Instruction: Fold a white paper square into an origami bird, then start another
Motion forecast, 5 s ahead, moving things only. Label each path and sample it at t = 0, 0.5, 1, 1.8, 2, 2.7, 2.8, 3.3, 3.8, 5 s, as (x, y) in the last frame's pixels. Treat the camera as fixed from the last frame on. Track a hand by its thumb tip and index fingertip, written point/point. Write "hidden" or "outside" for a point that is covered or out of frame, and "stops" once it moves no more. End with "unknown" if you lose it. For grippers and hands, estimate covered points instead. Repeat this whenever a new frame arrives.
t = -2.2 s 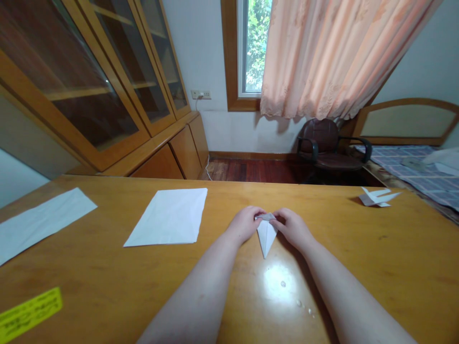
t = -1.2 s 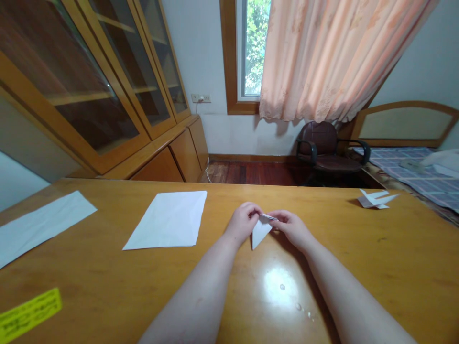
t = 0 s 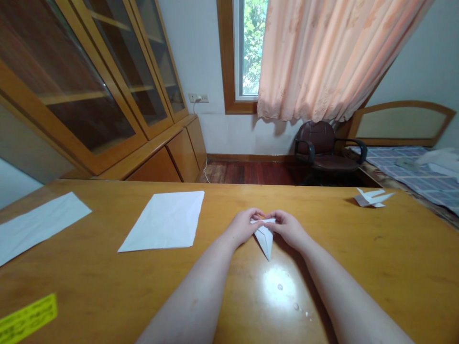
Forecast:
partly folded white origami paper: (265, 236) (265, 234) (266, 235) (265, 235) (266, 234) (265, 235) (265, 235) (264, 233) (264, 233) (273, 229)
left hand: (263, 223)/(264, 217) (263, 222)/(265, 216) (264, 222)/(266, 219) (264, 222)/(266, 219) (264, 223)/(266, 220) (264, 222)/(266, 220) (264, 222)/(266, 220) (262, 220)/(265, 217) (261, 213)/(262, 218) (264, 224)/(266, 218)
right hand: (264, 224)/(265, 220) (265, 222)/(267, 218) (266, 222)/(266, 218) (266, 221)/(266, 217) (266, 221)/(266, 217) (265, 221)/(265, 217) (266, 221)/(265, 217) (263, 230)/(264, 211) (268, 220)/(266, 219) (273, 214)/(272, 214)

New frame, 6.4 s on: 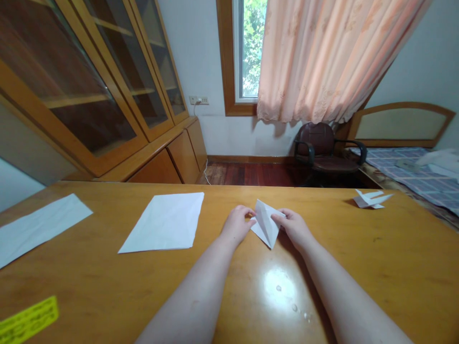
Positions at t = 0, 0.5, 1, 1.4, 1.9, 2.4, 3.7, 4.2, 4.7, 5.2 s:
partly folded white origami paper: (267, 223) (262, 221) (257, 218) (262, 214) (263, 215) (265, 218) (265, 225) (266, 224) (264, 220) (262, 220)
left hand: (254, 221)/(255, 216) (265, 222)/(265, 213) (257, 222)/(260, 209) (256, 218)/(260, 205) (260, 217)/(263, 212) (257, 222)/(255, 197) (262, 229)/(263, 220) (260, 227)/(263, 219) (260, 225)/(260, 214) (261, 226)/(257, 205)
right hand: (272, 216)/(273, 218) (269, 222)/(262, 220) (264, 224)/(261, 219) (271, 218)/(271, 205) (269, 217)/(267, 217) (273, 218)/(272, 215) (268, 224)/(267, 218) (273, 218)/(271, 212) (272, 221)/(267, 216) (268, 226)/(263, 219)

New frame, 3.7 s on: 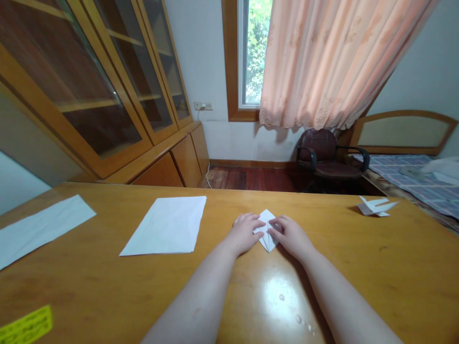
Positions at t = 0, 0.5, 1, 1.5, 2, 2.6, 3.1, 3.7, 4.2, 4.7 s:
left hand: (265, 234)/(266, 225) (263, 232)/(266, 224) (263, 231)/(263, 219) (264, 231)/(260, 210) (263, 228)/(260, 209) (261, 231)/(263, 219) (267, 238)/(268, 228) (263, 230)/(266, 231) (263, 231)/(264, 232) (260, 221)/(260, 223)
right hand: (271, 229)/(269, 223) (276, 223)/(274, 218) (275, 227)/(270, 222) (271, 231)/(266, 225) (272, 237)/(259, 230) (271, 232)/(270, 217) (270, 233)/(268, 219) stops

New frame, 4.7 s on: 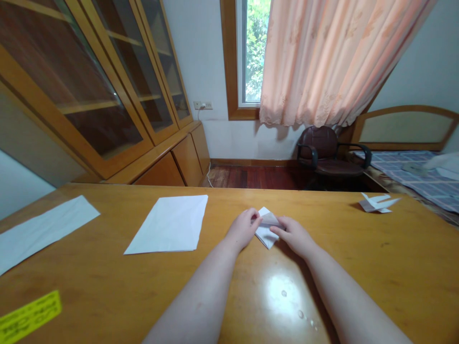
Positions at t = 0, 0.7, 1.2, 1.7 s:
left hand: (261, 218)/(261, 221) (255, 229)/(268, 223) (264, 228)/(269, 227) (259, 223)/(262, 225)
right hand: (272, 228)/(267, 220) (279, 230)/(269, 225) (281, 221)/(276, 223) (286, 216)/(288, 215)

